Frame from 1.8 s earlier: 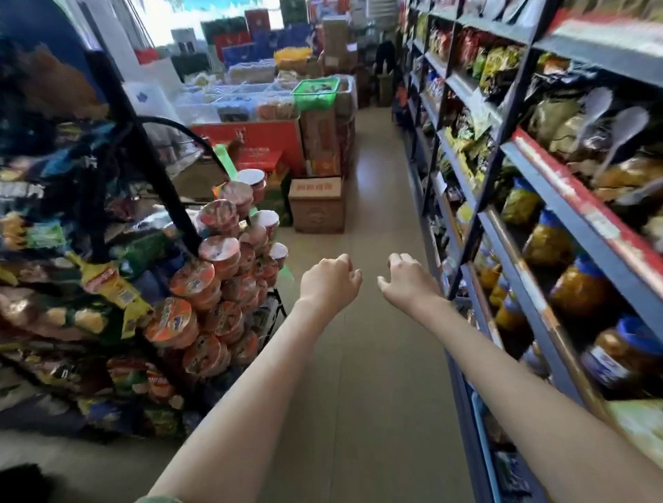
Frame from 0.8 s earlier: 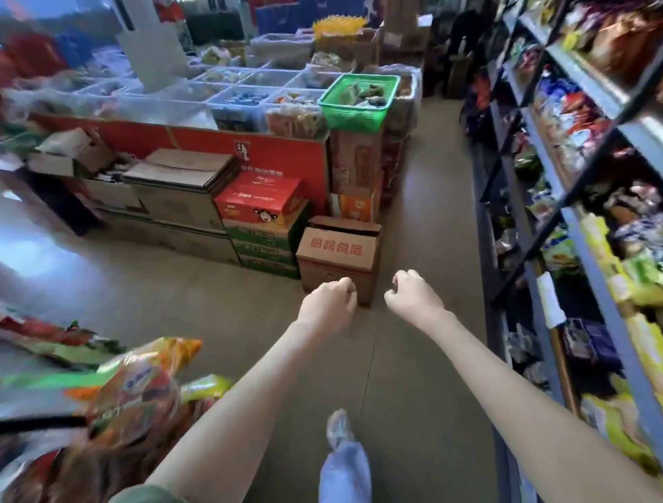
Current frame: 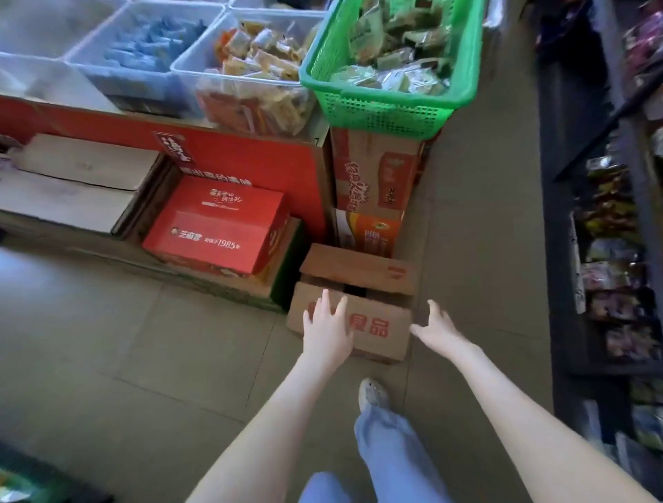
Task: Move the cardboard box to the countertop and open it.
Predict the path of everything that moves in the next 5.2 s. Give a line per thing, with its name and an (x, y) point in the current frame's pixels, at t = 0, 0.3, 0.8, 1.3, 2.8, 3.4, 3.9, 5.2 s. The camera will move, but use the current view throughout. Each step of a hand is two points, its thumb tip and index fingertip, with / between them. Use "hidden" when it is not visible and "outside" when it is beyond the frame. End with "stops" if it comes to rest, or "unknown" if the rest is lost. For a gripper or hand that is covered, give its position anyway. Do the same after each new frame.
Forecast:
brown cardboard box with red lettering: (354, 303) (354, 303) (357, 308) (354, 310) (382, 311) (313, 281) (235, 236) (188, 177)
left hand: (348, 320)/(342, 290) (343, 286)/(343, 260) (317, 270)/(299, 268) (320, 279)/(311, 266) (337, 262)/(329, 242) (230, 217)/(217, 184) (76, 148)/(79, 123) (63, 108)/(57, 89)
right hand: (411, 324)/(432, 298) (397, 284)/(414, 280) (412, 295)/(407, 301) (395, 296)/(413, 291) (425, 294)/(459, 290) (379, 267)/(441, 252) (235, 189)/(293, 171) (177, 130)/(210, 118)

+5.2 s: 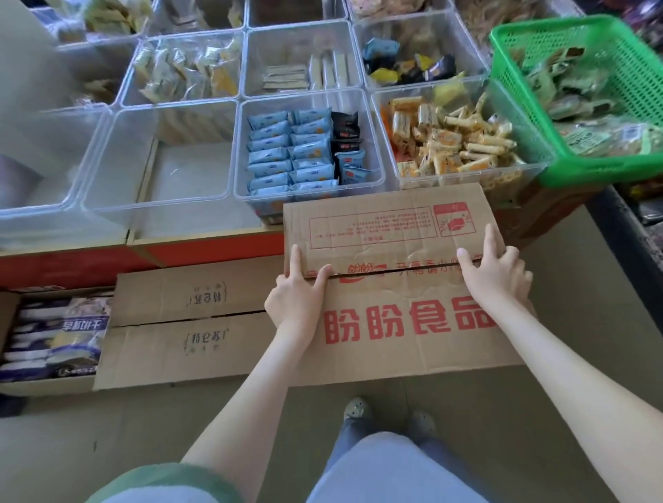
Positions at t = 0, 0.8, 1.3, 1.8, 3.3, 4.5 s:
brown cardboard box with red lettering: (402, 282) (390, 285) (388, 280) (401, 300) (385, 303) (361, 293)
left hand: (326, 264)/(289, 241) (318, 464)/(327, 457) outside/(351, 452) (340, 291)/(348, 255) (279, 274)/(260, 245) (344, 309)/(345, 294)
right hand: (464, 249)/(495, 225) (617, 440)/(595, 421) (505, 470)/(497, 420) (404, 295)/(406, 263) (327, 289)/(317, 261) (465, 285)/(462, 242)

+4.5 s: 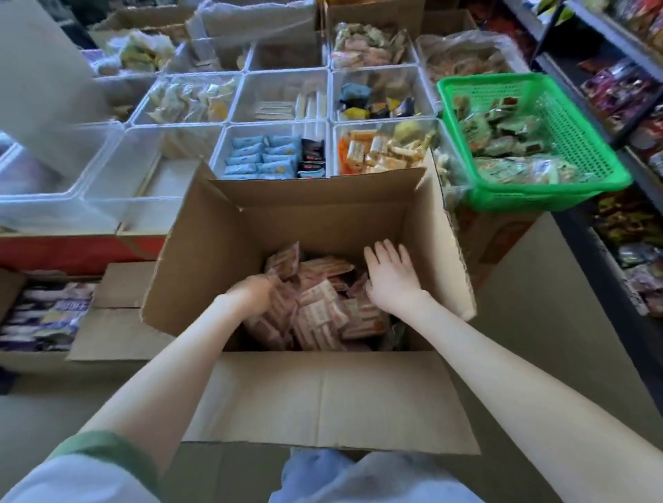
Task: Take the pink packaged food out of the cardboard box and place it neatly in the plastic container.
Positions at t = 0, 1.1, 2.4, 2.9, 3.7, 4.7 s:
brown cardboard box with red lettering: (321, 301) (363, 300) (365, 305) stops
pink toast packet: hidden (275, 278) (47, 177) (102, 153) (183, 165) (165, 155)
left hand: (271, 293)/(278, 283) (209, 240)/(214, 221) outside (26, 137)/(32, 153) (154, 159)/(161, 156) (144, 154)/(140, 152)
right hand: (367, 277)/(369, 242) (268, 249)/(270, 265) (22, 160)/(38, 172) (108, 142)/(108, 146) (188, 158)/(186, 157) (178, 156)/(193, 148)

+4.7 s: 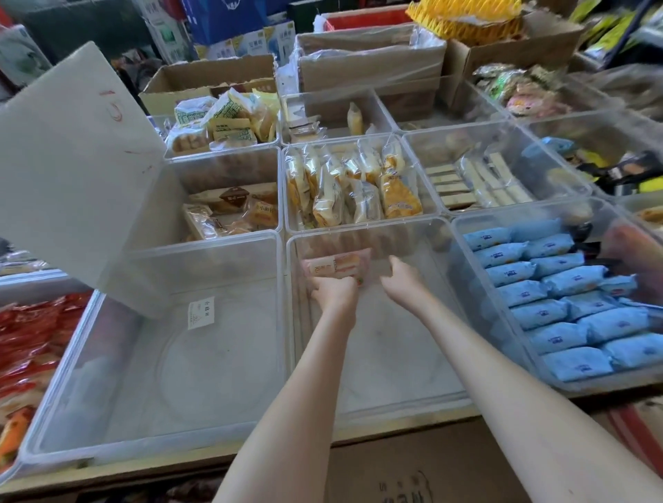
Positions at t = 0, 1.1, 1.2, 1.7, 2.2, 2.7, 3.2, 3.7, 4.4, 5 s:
pink toast packet: hidden hidden hidden outside outside outside outside (393, 331) (343, 286) (343, 283)
left hand: (346, 285)/(316, 275) outside outside outside outside unknown
right hand: (386, 276)/(391, 255) outside outside outside outside unknown

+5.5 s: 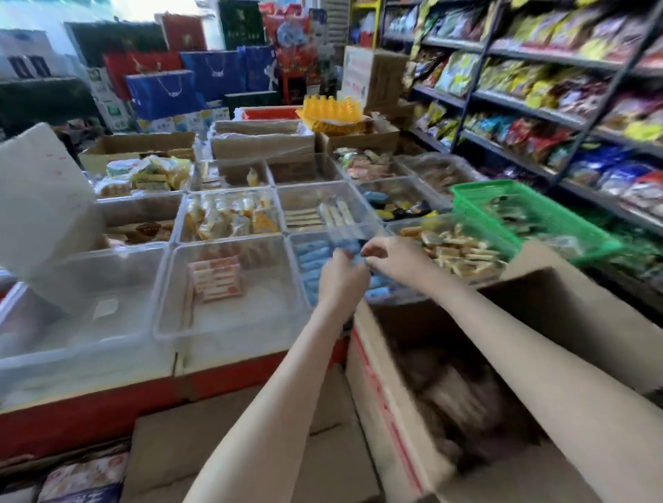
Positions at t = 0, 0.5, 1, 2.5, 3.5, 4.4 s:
pink toast packet: hidden (487, 409) (465, 406) (396, 275) (216, 290) (219, 291)
left hand: (360, 261)/(355, 258) (480, 365)/(473, 362) (452, 361)/(436, 365) (340, 247)/(342, 253) (199, 295)/(197, 291) (204, 298)/(200, 286)
right hand: (366, 259)/(360, 254) (525, 379)/(513, 373) (487, 415)/(487, 395) (439, 247)/(435, 253) (238, 284)/(236, 283) (236, 301)/(235, 284)

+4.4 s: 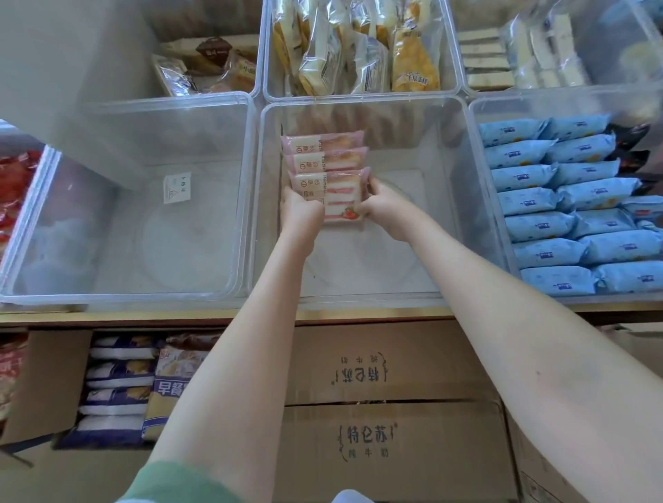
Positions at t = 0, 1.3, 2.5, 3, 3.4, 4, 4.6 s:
pink toast packet: hidden outside outside outside hidden hidden (382, 262)
left hand: (311, 211)/(301, 183) outside outside outside unknown
right hand: (357, 218)/(353, 182) outside outside outside unknown

